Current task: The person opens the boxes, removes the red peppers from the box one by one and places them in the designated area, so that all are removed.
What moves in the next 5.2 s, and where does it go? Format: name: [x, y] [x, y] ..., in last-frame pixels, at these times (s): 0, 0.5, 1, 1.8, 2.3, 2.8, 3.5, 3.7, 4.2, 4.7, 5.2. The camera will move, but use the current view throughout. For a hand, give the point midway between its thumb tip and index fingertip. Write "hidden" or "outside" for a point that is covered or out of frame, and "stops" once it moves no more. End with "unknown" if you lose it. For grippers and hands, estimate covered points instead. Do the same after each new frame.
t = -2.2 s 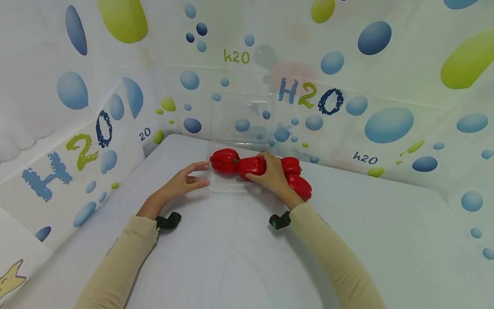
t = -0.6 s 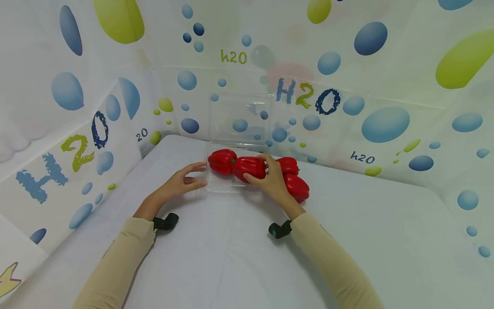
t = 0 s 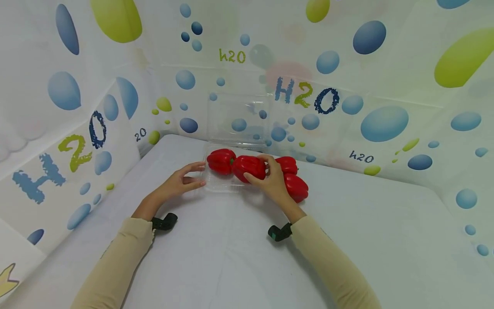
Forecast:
red bell pepper: [249, 169] [251, 168] [253, 167] [254, 169] [249, 174] [244, 179] [239, 184] [238, 186] [232, 191] [232, 195] [229, 200]
right hand: [246, 166] [249, 165] [253, 165] [254, 167] [249, 171] [245, 175] [240, 181] [238, 182] [232, 188] [231, 192] [228, 198]

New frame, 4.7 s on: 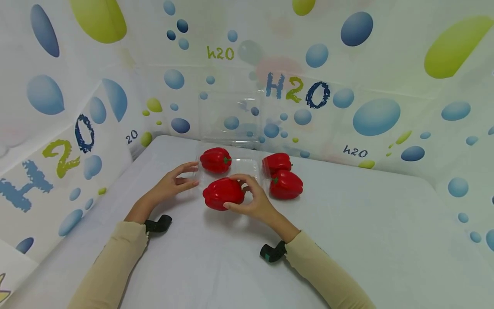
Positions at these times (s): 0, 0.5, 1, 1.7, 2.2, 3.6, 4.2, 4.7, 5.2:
red bell pepper: [224, 194] [222, 199] [221, 203] [220, 206] [211, 205] stops
right hand: [223, 191] [220, 197] [218, 201] [215, 202] [216, 201] [224, 190] [229, 183] [229, 177] [228, 172]

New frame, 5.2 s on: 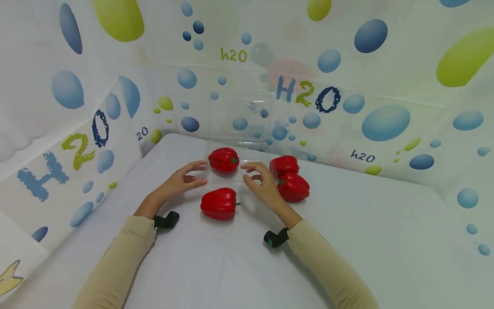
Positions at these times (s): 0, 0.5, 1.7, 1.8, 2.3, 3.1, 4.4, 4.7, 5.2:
right hand: [236, 172] [233, 170] [226, 160] stops

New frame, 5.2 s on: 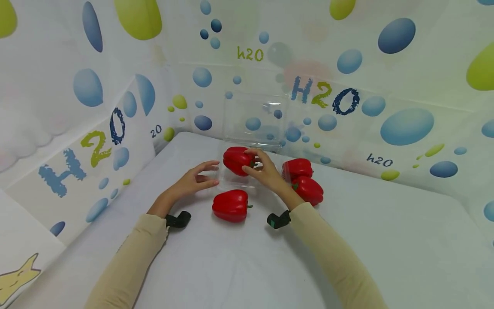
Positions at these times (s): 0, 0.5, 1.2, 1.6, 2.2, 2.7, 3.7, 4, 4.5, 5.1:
red bell pepper: [239, 160] [240, 162] [243, 164] [244, 166] [248, 170] [253, 174] [264, 180] [266, 183] [270, 188] [274, 194]
right hand: [238, 160] [240, 161] [244, 163] [246, 166] [252, 171] [259, 175] [270, 182] [272, 184] [276, 190] [281, 195]

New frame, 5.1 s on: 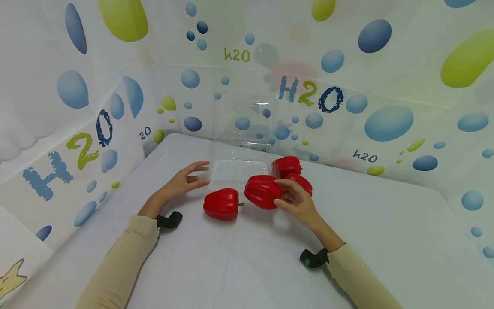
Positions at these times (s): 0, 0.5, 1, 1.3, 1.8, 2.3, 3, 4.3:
red bell pepper: [263, 191] [263, 198] [262, 200] [262, 200] [260, 205] stops
right hand: [269, 192] [269, 197] [267, 199] [267, 200] [265, 204] [265, 204] [265, 204] [268, 199]

